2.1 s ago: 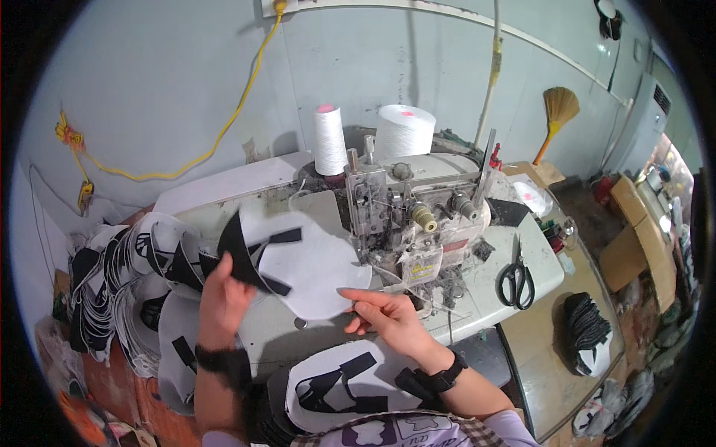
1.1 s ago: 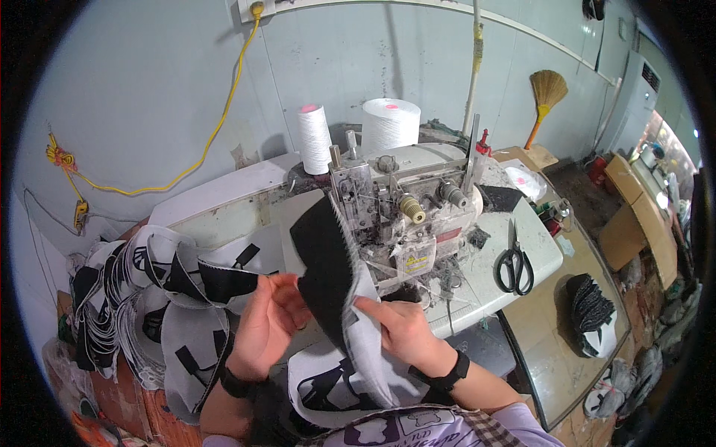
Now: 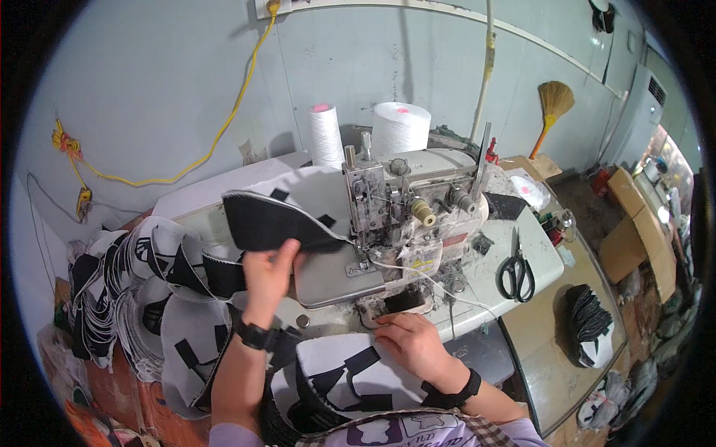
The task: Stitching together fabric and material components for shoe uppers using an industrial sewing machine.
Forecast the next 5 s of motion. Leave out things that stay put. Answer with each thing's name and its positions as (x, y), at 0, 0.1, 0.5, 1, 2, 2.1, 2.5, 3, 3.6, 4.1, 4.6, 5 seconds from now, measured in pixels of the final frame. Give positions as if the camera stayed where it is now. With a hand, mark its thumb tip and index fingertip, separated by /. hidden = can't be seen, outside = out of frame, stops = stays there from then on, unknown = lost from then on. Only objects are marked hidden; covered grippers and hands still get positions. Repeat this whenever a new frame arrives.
black and white shoe upper: (289, 215) (278, 218) (238, 269) (238, 269) (238, 269) (238, 269) (238, 269) (238, 269) hidden hidden hidden hidden
black and white shoe upper: (358, 378) (360, 378) (347, 318) (294, 257) (361, 291) (331, 298) (304, 243) (299, 248) (239, 277) stops
black and white shoe upper: hidden hidden hidden (341, 387) (341, 387) (341, 387) (341, 387) (339, 391) (348, 322) (299, 240) (330, 273) (336, 259)
left hand: (295, 245)/(294, 255) (268, 250)/(259, 259) (303, 313)/(313, 295) (224, 257)/(245, 261) (273, 277)/(309, 280) (268, 270)/(295, 264) (253, 239)/(258, 249) (322, 282)/(320, 275) (277, 317)/(269, 309) (231, 224)/(255, 222) (297, 350)/(319, 350) (285, 306)/(311, 301)
right hand: (384, 341)/(382, 331) (390, 339)/(387, 331) (388, 297)/(382, 276) (359, 304)/(344, 288) (381, 327)/(369, 294) (382, 326)/(365, 295) (372, 313)/(357, 287) (346, 364)/(349, 348) (418, 293)/(409, 284) (361, 304)/(346, 291) (384, 316)/(366, 300) (370, 346)/(354, 322)

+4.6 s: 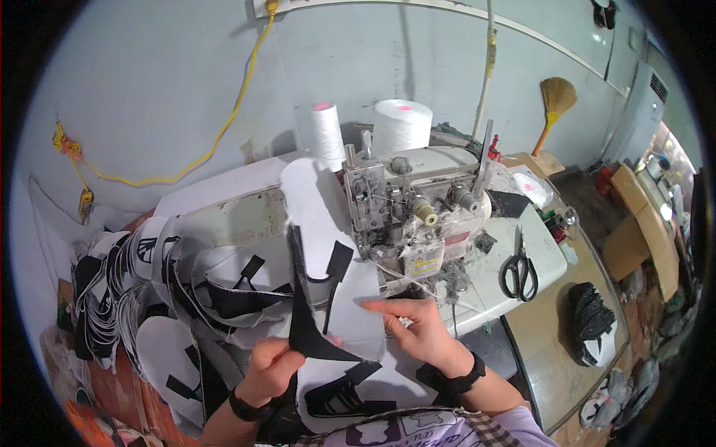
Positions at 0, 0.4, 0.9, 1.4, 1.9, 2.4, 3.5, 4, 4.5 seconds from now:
black and white shoe upper: (330, 274) (336, 260) (325, 262) (311, 285) (243, 258) (238, 269) stops
black and white shoe upper: (358, 393) (358, 393) (358, 393) (358, 393) (362, 383) (342, 318) (358, 241) (332, 285) (301, 280)
left hand: (299, 350)/(321, 350) (286, 307)/(312, 302) (268, 243)/(285, 244) (331, 332)/(336, 319) (241, 276)/(236, 287) (322, 325)/(301, 290) (302, 315)/(323, 318) (271, 266)/(289, 257) (298, 314)/(312, 339)
right hand: (386, 316)/(368, 300) (372, 346)/(355, 321) (384, 321)/(367, 297) (390, 327)/(388, 316) (393, 356)/(386, 339) (395, 304)/(388, 282) (385, 337)/(378, 329) (383, 326)/(366, 301) (376, 305)/(368, 282)

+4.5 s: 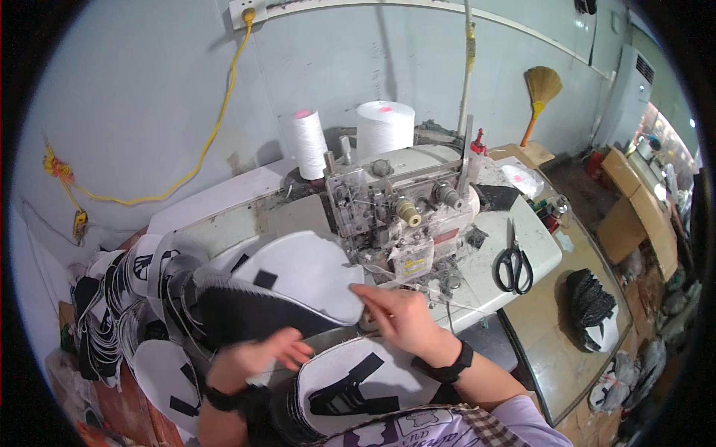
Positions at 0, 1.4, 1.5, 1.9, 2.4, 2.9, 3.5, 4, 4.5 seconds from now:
black and white shoe upper: (285, 291) (225, 272) (225, 272) (225, 272) (225, 272) (225, 272) (225, 272) hidden hidden
black and white shoe upper: (360, 387) (289, 286) (286, 292) (327, 267) (343, 307) (291, 257) (272, 245) (234, 267) (242, 274)
left hand: (291, 322)/(308, 346) (249, 300)/(262, 292) (268, 322)/(273, 311) (306, 346)/(309, 356) (266, 293)/(305, 290) (256, 266)/(263, 260) (305, 281)/(299, 267) (251, 302)/(229, 271) (262, 311)/(232, 269)
right hand: (369, 309)/(359, 286) (356, 309)/(340, 295) (358, 310)/(342, 296) (385, 327)/(363, 309) (374, 325)/(360, 302) (371, 317)/(351, 291) (381, 345)/(377, 337) (386, 337)/(382, 333) (388, 339)/(384, 334)

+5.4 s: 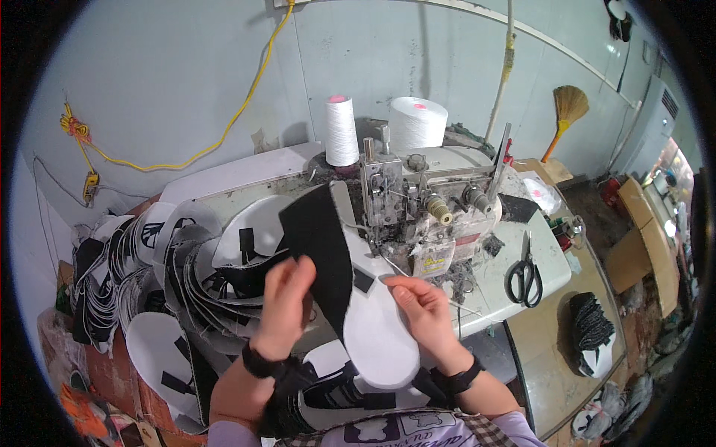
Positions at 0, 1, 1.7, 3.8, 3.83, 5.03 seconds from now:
black and white shoe upper: (349, 285) (328, 228) (334, 251) (246, 263) stops
black and white shoe upper: (341, 389) (341, 389) (341, 389) (356, 272) (365, 278) (317, 261)
left hand: (295, 257)/(324, 252) (316, 321)/(321, 316) (273, 231)/(287, 233) (312, 363)/(320, 357) (314, 355)/(321, 350) (280, 287)/(285, 281)
right hand: (393, 291)/(384, 280) (384, 338)/(368, 312) (387, 317)/(374, 287) (393, 317)/(374, 300) (397, 320)/(378, 304) (385, 305)/(370, 277)

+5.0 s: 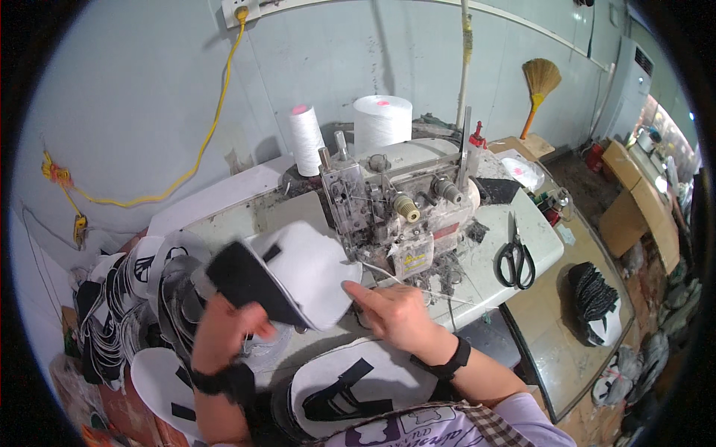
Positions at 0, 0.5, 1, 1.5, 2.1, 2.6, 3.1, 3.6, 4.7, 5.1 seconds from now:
black and white shoe upper: (289, 277) (270, 232) (210, 278) (210, 278) (210, 278) (210, 278) (210, 278) (210, 278) hidden hidden
black and white shoe upper: (356, 388) (352, 390) (327, 314) (279, 286) (307, 249) (322, 296) (282, 282) (273, 233) (223, 271) (223, 271)
black and white shoe upper: hidden hidden (345, 393) (345, 393) (345, 393) (345, 393) (345, 393) (346, 391) (293, 304) (305, 242)
left hand: (265, 305)/(269, 298) (278, 268)/(277, 272) (301, 319)/(297, 303) (262, 317)/(260, 303) (305, 327)/(313, 321) (263, 277)/(282, 268) (270, 321)/(276, 330) (272, 266)/(271, 267) (298, 379)/(296, 360) (305, 330)/(310, 325)
right hand: (372, 309)/(351, 283) (382, 356)/(377, 344) (383, 296)/(373, 281) (356, 306)/(340, 292) (371, 342)/(353, 322) (378, 326)/(360, 297) (372, 307)/(355, 285) (372, 353)/(369, 344) (363, 313)/(345, 299) (373, 335)/(355, 316)

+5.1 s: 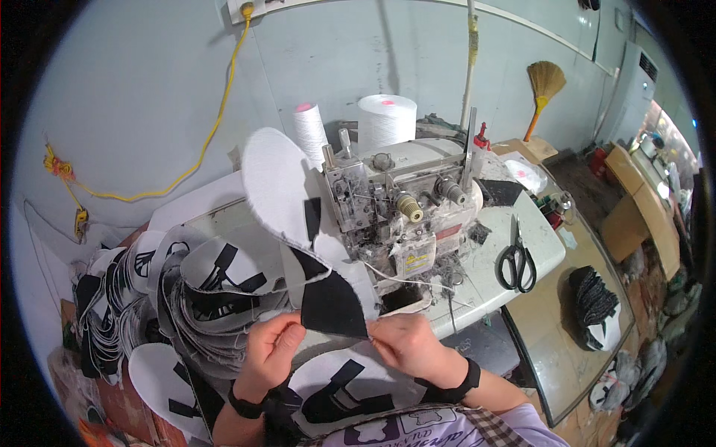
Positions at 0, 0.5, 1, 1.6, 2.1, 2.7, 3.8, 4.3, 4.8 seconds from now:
black and white shoe upper: (308, 240) (329, 294) (283, 277) (249, 233) (211, 270) stops
black and white shoe upper: (352, 389) (352, 389) (352, 389) (355, 380) (323, 278) (306, 293) (301, 254) (294, 297) (283, 240)
left hand: (304, 328)/(310, 324) (263, 279)/(296, 280) (268, 316)/(274, 305) (251, 268)/(241, 288) (277, 270)/(296, 265) (313, 381)/(320, 377) (245, 253)/(254, 252) (319, 345)/(318, 340) (305, 280)/(304, 276)
right hand: (373, 335)/(356, 316) (376, 320)/(363, 294) (371, 304)/(355, 283) (389, 334)/(388, 328) (380, 292)/(368, 282) (374, 311)/(355, 296) (377, 316)/(356, 288) (386, 303)/(364, 277) (356, 361)/(349, 347)

